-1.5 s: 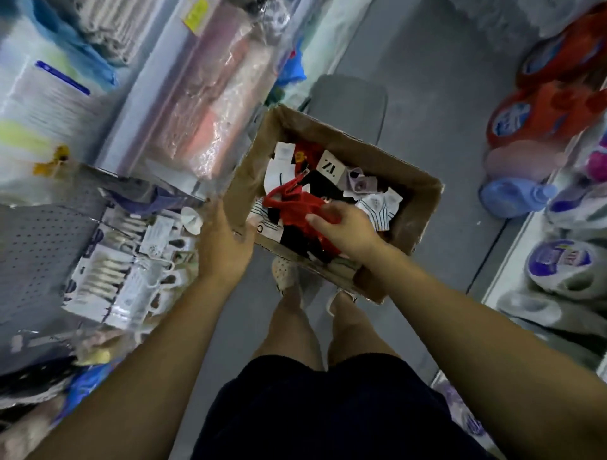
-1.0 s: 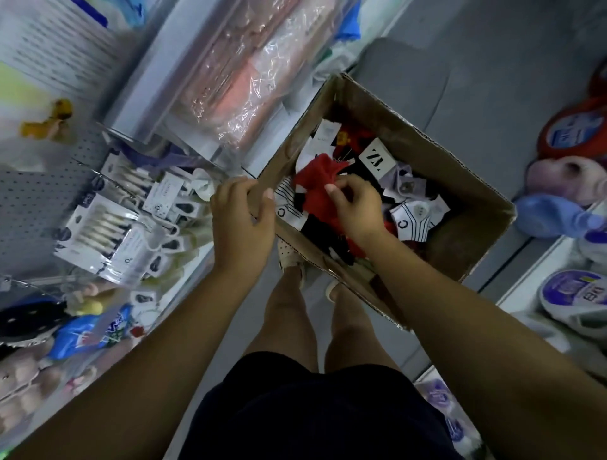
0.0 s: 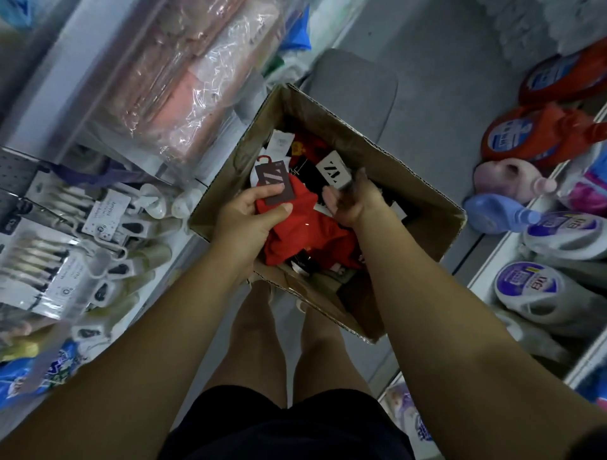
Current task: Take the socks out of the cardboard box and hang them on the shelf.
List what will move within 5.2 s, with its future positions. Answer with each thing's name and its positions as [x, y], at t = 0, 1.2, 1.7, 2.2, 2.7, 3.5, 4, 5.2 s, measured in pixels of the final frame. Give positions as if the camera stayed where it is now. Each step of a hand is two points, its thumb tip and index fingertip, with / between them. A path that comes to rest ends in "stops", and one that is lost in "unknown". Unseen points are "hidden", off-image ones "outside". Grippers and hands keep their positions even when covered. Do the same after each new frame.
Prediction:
red socks with brown tag: [296, 218] outside hidden hidden hidden hidden hidden hidden
lilac socks with white YZ tag: [341, 180] [263, 390] hidden hidden hidden hidden hidden hidden
right hand: [355, 168]/[335, 181] outside unknown

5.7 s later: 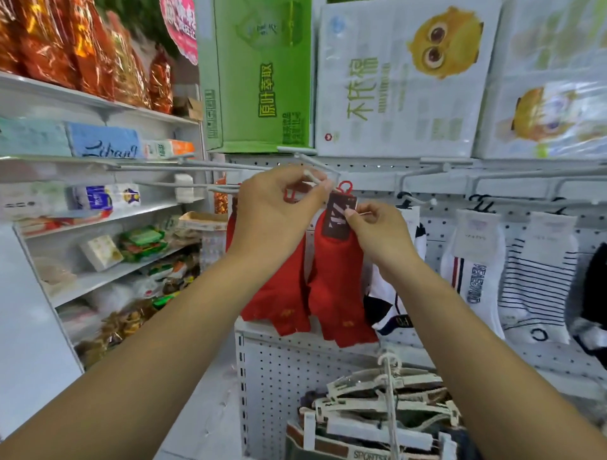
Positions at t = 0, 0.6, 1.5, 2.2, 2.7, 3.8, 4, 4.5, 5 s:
red socks with brown tag: [338, 270] [328, 275] [324, 329] hidden hidden hidden hidden hidden hidden
left hand: [324, 183]/[325, 184] [321, 186]/[323, 191] outside unknown
right hand: [347, 210]/[346, 217] [339, 235]/[345, 239] outside unknown

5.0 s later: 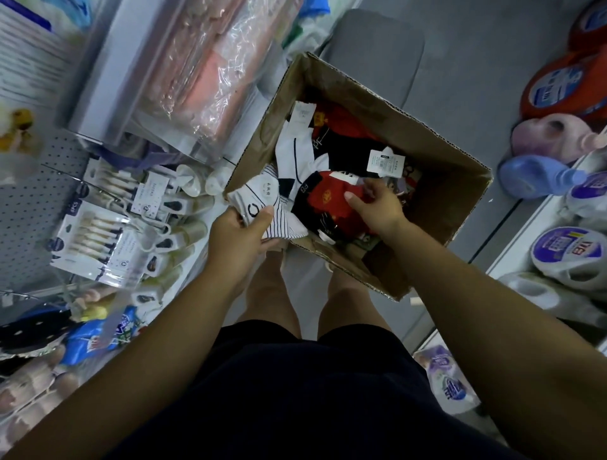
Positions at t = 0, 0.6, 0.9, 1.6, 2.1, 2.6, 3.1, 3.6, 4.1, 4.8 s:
white socks with thin black stripes: [267, 207] [254, 197] [279, 191] [251, 228] [330, 427] outside outside outside outside hidden
red socks with brown tag: [337, 201] [361, 204] [364, 226] [319, 284] [449, 369] [386, 417] outside outside outside hidden
left hand: [269, 209]/[269, 201] [273, 199]/[266, 184] [302, 204]/[310, 182] [288, 288]/[295, 245] outside/[357, 383] outside outside outside outside unknown
right hand: [347, 193]/[359, 185] [390, 187]/[386, 180] [425, 197]/[400, 188] [287, 349]/[297, 313] [489, 454]/[429, 394] outside outside outside outside unknown

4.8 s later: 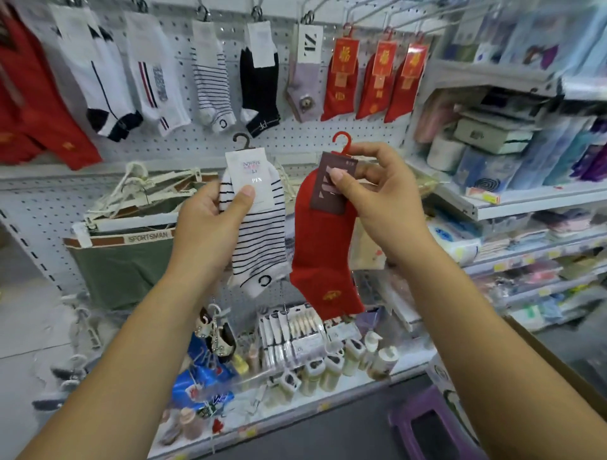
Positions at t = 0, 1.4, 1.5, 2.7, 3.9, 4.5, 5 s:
white socks with thin black stripes: [254, 226] outside outside [141, 153] [214, 98] [222, 107] [222, 107]
red socks with brown tag: [324, 242] outside outside outside outside outside hidden
left hand: [248, 187]/[253, 179] outside outside [42, 55]/[65, 62] [145, 22]/outside [186, 112]/[170, 82] [228, 302]/[226, 273]
right hand: [335, 173]/[346, 154] outside outside [78, 61]/[78, 43] [218, 40]/[217, 22] [238, 121]/[243, 98] [292, 311]/[306, 283]

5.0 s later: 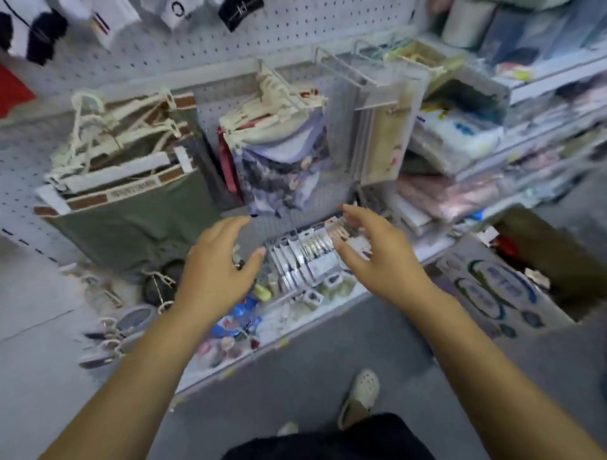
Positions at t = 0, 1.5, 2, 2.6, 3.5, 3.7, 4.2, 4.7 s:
black socks with white tag: hidden [513, 255] [513, 255] [502, 267] [589, 215] outside outside outside
red socks with brown tag: hidden [495, 288] [495, 288] [495, 288] [510, 271] [535, 245] [531, 271] [558, 295]
left hand: [263, 247]/[251, 216] [522, 222]/[509, 210] [506, 225]/[487, 223] [495, 233]/[472, 230] [576, 213]/[555, 231] [604, 204]/[584, 219] outside/[602, 231] outside
right hand: [336, 244]/[344, 210] [583, 262]/[587, 266] [534, 276]/[535, 280] [507, 283]/[512, 282] [601, 231]/[592, 233] outside outside outside

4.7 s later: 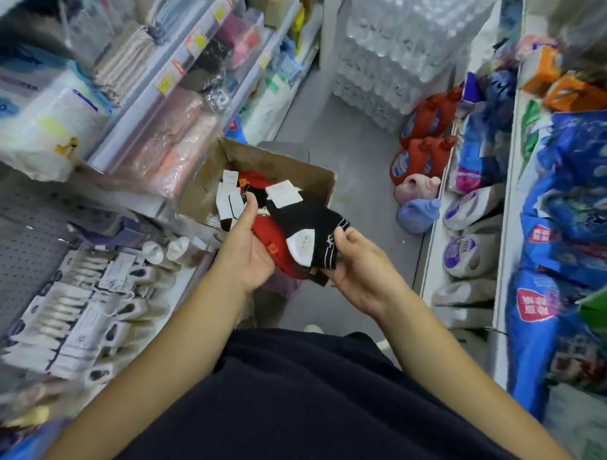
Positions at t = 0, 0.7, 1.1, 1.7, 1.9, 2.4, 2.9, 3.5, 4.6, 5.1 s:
black socks with white tag: [305, 228] [188, 375] outside outside outside outside hidden hidden hidden hidden
red socks with brown tag: [278, 245] [161, 346] outside outside outside outside hidden hidden hidden hidden
left hand: [256, 196]/[284, 205] [143, 383]/[140, 360] outside outside unknown
right hand: [334, 233]/[318, 229] [182, 335]/[183, 336] outside outside outside unknown

